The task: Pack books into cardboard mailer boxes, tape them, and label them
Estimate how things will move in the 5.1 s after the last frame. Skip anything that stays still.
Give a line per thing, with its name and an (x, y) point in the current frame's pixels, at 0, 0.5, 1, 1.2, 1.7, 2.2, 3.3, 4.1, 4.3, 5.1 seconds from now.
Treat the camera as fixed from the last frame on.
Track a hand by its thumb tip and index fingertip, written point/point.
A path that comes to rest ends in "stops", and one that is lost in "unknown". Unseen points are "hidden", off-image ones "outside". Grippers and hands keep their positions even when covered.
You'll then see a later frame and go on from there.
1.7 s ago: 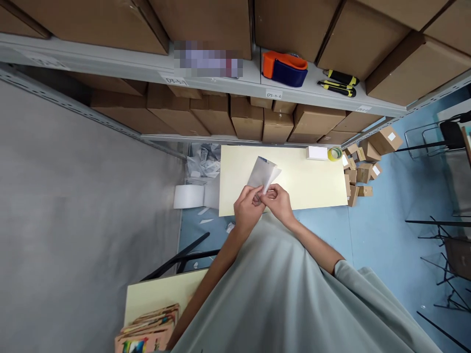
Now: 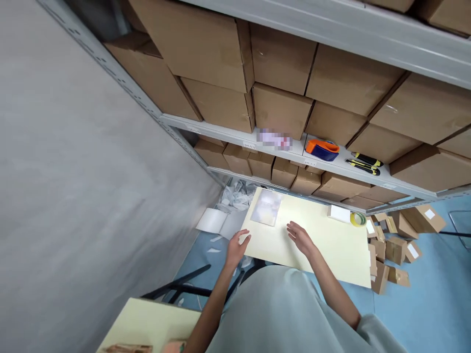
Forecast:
brown cardboard mailer box: hidden outside outside outside hidden hidden outside (318, 274) (319, 265) (317, 239)
left hand: (249, 235)/(248, 233) (234, 306)/(234, 309) outside outside outside outside outside (298, 278)/(296, 273) (302, 255)/(299, 251) (290, 228)/(286, 230)
right hand: (290, 225)/(289, 223) (271, 252)/(263, 255) outside outside unknown

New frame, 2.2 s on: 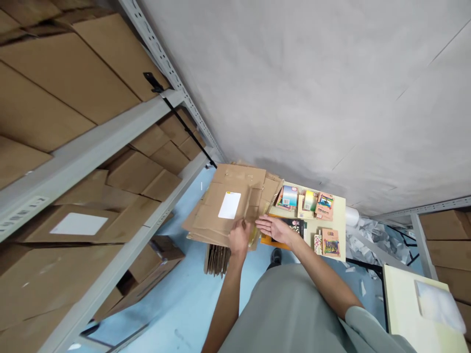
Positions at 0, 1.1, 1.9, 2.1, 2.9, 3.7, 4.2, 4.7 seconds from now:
brown cardboard mailer box: (230, 203) (401, 285) outside outside outside outside outside outside
left hand: (245, 222)/(245, 222) (387, 267)/(381, 262) outside outside outside outside outside outside
right hand: (262, 216)/(259, 218) (435, 337)/(449, 344) outside outside outside outside outside outside

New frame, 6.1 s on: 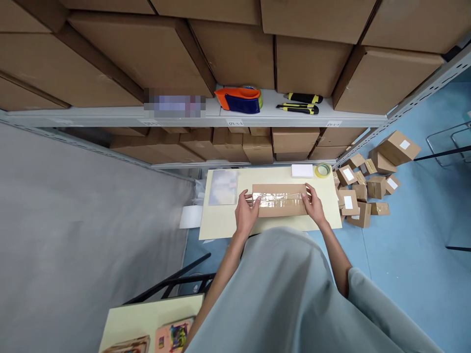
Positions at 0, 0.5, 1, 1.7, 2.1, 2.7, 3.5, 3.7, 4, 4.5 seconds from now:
brown cardboard mailer box: (280, 200) (273, 197) (268, 199) (274, 195) (269, 189) (274, 196) (275, 200) (275, 198) (275, 195) (275, 193)
left hand: (259, 197)/(250, 190) (253, 196)/(249, 191) (247, 197)/(244, 192) (253, 193)/(249, 189) (243, 186)/(243, 181) (255, 192)/(253, 189) (254, 196)/(253, 193) (254, 194)/(253, 191) (254, 190)/(253, 187) (254, 189)/(252, 187)
right hand: (303, 194)/(305, 185) (298, 192)/(297, 184) (293, 198)/(295, 186) unknown

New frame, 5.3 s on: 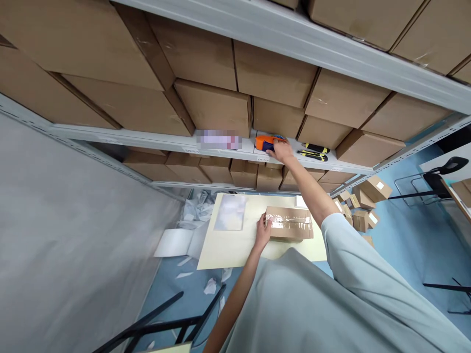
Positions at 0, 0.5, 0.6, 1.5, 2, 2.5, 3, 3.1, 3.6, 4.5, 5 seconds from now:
orange and blue tape dispenser: (269, 144) (279, 192) (286, 211) (296, 221) (297, 223) (297, 226) (295, 231) (294, 232) (295, 232) (287, 232) (291, 224)
left hand: (270, 217)/(265, 214) (272, 216)/(270, 212) (273, 216)/(270, 212) (281, 217)/(281, 221) (283, 218)/(282, 223) (283, 222)/(281, 225) (284, 229)/(280, 231) (283, 230)/(279, 232) (279, 228)/(276, 231) (269, 230)/(260, 215) (262, 223)/(256, 212)
right hand: (267, 151)/(274, 144) (278, 199)/(284, 197) (286, 217)/(291, 216) (299, 228)/(301, 225) (300, 231)/(301, 227) (301, 235)/(303, 231) (298, 240)/(302, 234) (297, 240)/(300, 236) (296, 242)/(301, 236) (287, 241)/(296, 238) (290, 233)/(300, 232)

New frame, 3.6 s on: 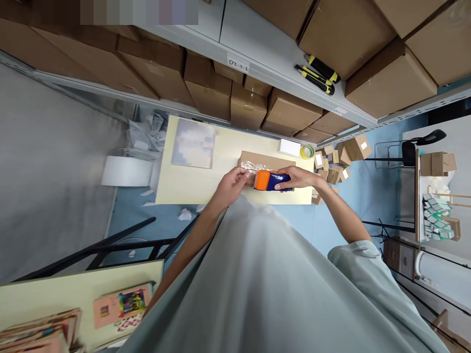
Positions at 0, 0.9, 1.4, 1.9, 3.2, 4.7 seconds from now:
orange and blue tape dispenser: (273, 180) (265, 180) (272, 172) (267, 168) (264, 170) (320, 173)
left hand: (254, 173)/(250, 176) (240, 173)/(230, 153) (231, 164)/(225, 150) (229, 162)/(224, 150) (254, 192)/(245, 156) (256, 180)/(248, 153)
right hand: (274, 191)/(280, 185) (264, 189)/(274, 187) (269, 181)/(280, 181) (264, 175)/(277, 178) (255, 180)/(268, 177) (319, 179)/(325, 180)

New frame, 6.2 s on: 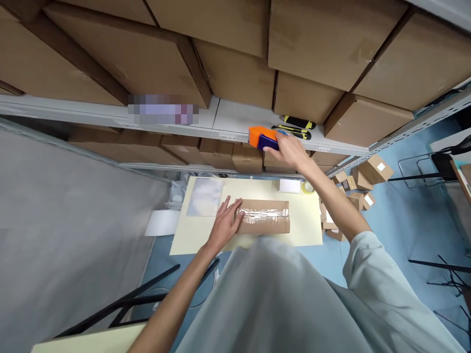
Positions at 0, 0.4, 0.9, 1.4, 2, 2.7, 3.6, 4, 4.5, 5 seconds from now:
orange and blue tape dispenser: (266, 139) (240, 118) stops
left hand: (243, 214)/(243, 202) (241, 227)/(242, 228) (251, 219)/(256, 214) (251, 216)/(237, 205) (248, 213)/(243, 209) (258, 213)/(234, 201) (255, 235)/(262, 220) (256, 235)/(261, 217) (257, 232)/(262, 218) (250, 232)/(253, 214)
right hand: (266, 149)/(275, 141) (237, 124)/(248, 115) (260, 188)/(267, 172) (286, 216)/(293, 203) (288, 211)/(290, 201) (266, 211)/(289, 195) (261, 234)/(261, 217) (263, 231)/(265, 214) (262, 232)/(265, 214) (267, 227)/(270, 211)

